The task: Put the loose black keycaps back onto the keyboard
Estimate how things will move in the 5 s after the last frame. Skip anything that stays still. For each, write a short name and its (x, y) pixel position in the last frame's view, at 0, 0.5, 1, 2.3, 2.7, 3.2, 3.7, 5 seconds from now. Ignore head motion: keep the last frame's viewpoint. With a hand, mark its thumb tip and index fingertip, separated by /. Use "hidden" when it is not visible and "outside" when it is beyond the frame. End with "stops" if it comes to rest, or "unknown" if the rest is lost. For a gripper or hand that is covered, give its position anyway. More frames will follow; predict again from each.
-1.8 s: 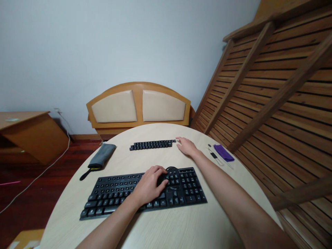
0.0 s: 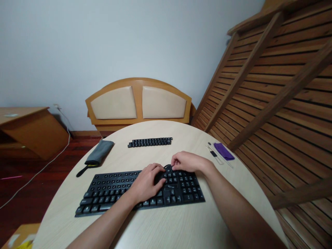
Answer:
black keycap: (171, 138) (171, 138) (171, 138) (172, 138) (174, 140) (176, 152) (166, 167) (168, 169)
left hand: (164, 180)/(166, 172) (169, 187)/(173, 169) (170, 188)/(174, 169) (166, 182)/(164, 176) (166, 183)/(164, 176) (167, 181)/(164, 176) stops
right hand: (174, 169)/(172, 168) (175, 171)/(173, 168) (174, 169)/(173, 168) (173, 139)/(170, 135) (176, 141)/(174, 139) (178, 153)/(175, 153) (171, 169)/(168, 169) (172, 168)/(171, 168)

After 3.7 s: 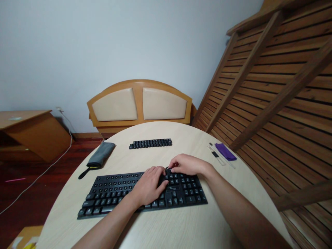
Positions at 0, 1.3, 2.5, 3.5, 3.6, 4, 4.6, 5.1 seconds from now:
black keycap: (170, 140) (170, 140) (171, 139) (188, 151) (188, 153) (188, 155) (165, 171) (162, 172)
left hand: (167, 181)/(166, 178) (167, 181)/(166, 177) (166, 181)/(165, 177) (167, 181)/(166, 177) (167, 181)/(166, 177) (167, 180)/(165, 178) (160, 175)/(160, 176) (161, 175)/(161, 174)
right hand: (172, 170)/(169, 170) (173, 169)/(172, 170) (171, 138)/(170, 138) (189, 151)/(187, 152) (190, 152)/(188, 152) (189, 156)/(188, 154) (165, 170)/(165, 169) (165, 172)/(164, 170)

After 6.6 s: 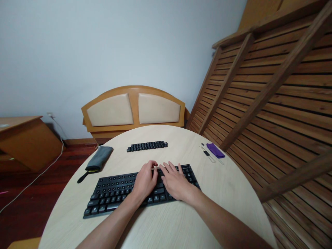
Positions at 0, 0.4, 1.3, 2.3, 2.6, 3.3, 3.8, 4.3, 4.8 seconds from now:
black keyboard: (144, 190) (167, 179) stops
black keycap: (167, 146) (167, 146) hidden (175, 166) (177, 166) (180, 166) (180, 168) (180, 170) (181, 171)
left hand: (155, 169)/(157, 166) (168, 182)/(165, 169) (169, 154)/(170, 149) (175, 166)/(176, 165) (176, 167)/(174, 163) (178, 167)/(179, 166) (177, 169)/(179, 167) (177, 171)/(179, 168) (177, 172)/(179, 170)
right hand: (163, 177)/(159, 166) (181, 168)/(176, 160) (183, 166)/(178, 159) (184, 165)/(177, 160) (181, 169)/(175, 162) (180, 168)/(177, 166) (182, 169)/(178, 165) (183, 171)/(180, 170) (184, 172)/(182, 173)

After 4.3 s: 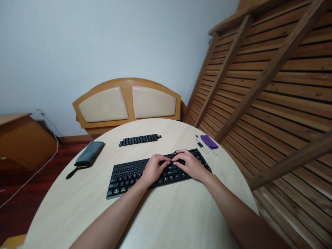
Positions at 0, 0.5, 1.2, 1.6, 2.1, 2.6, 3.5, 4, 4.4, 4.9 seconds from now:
black keycap: (160, 137) (160, 137) (160, 137) (160, 137) (160, 137) (160, 137) (166, 141) (166, 148) (168, 156) (171, 157)
left hand: (169, 162)/(171, 160) (169, 163)/(171, 161) (170, 164)/(172, 164) (170, 164)/(171, 166) (169, 163)/(170, 162) (165, 153)/(165, 151) (167, 147)/(169, 144) (164, 150)/(166, 148) (169, 158)/(169, 151) (169, 158)/(172, 158)
right hand: (175, 162)/(172, 162) (176, 163)/(174, 164) (175, 163)/(172, 165) (176, 164)/(172, 165) (176, 161)/(170, 153) (176, 161)/(170, 155) (176, 161)/(171, 156) (176, 160)/(171, 155) (174, 159)/(169, 156) (174, 158)/(172, 157)

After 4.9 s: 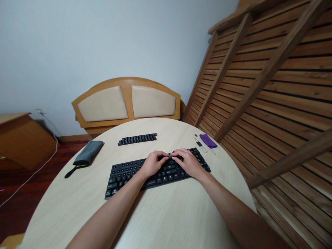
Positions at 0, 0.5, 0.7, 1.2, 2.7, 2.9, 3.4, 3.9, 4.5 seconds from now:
black keycap: (155, 139) (155, 139) (155, 139) (155, 139) (155, 139) (155, 139) (158, 141) (156, 151) (164, 161)
left hand: (168, 157)/(171, 157) (167, 158)/(170, 158) (167, 158)/(170, 157) (167, 160)/(169, 159) (157, 148)/(158, 145) (154, 146)/(157, 141) (157, 147)/(160, 144) (157, 150)/(160, 150) (163, 163)/(166, 159)
right hand: (173, 157)/(171, 156) (174, 157)/(169, 155) (174, 158)/(169, 156) (174, 158)/(169, 157) (169, 166)/(166, 158) stops

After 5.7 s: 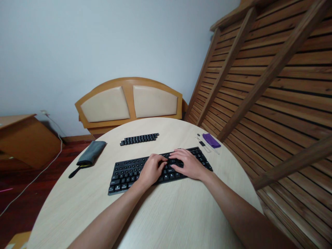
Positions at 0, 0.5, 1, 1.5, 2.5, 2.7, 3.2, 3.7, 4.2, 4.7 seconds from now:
left hand: (165, 162)/(167, 161) (167, 163)/(169, 163) (167, 163)/(169, 162) (168, 167)/(170, 165) (167, 170)/(170, 163) (166, 170)/(170, 162) (166, 171)/(170, 163) (165, 170)/(169, 164) (165, 166)/(169, 164) (153, 142)/(157, 138)
right hand: (173, 166)/(168, 159) (173, 166)/(169, 160) (173, 165)/(169, 161) (173, 165)/(169, 163) (172, 163)/(169, 165) (172, 163)/(169, 163) (173, 164)/(169, 164) (172, 164)/(171, 166) (172, 163)/(170, 165) (172, 162)/(168, 163)

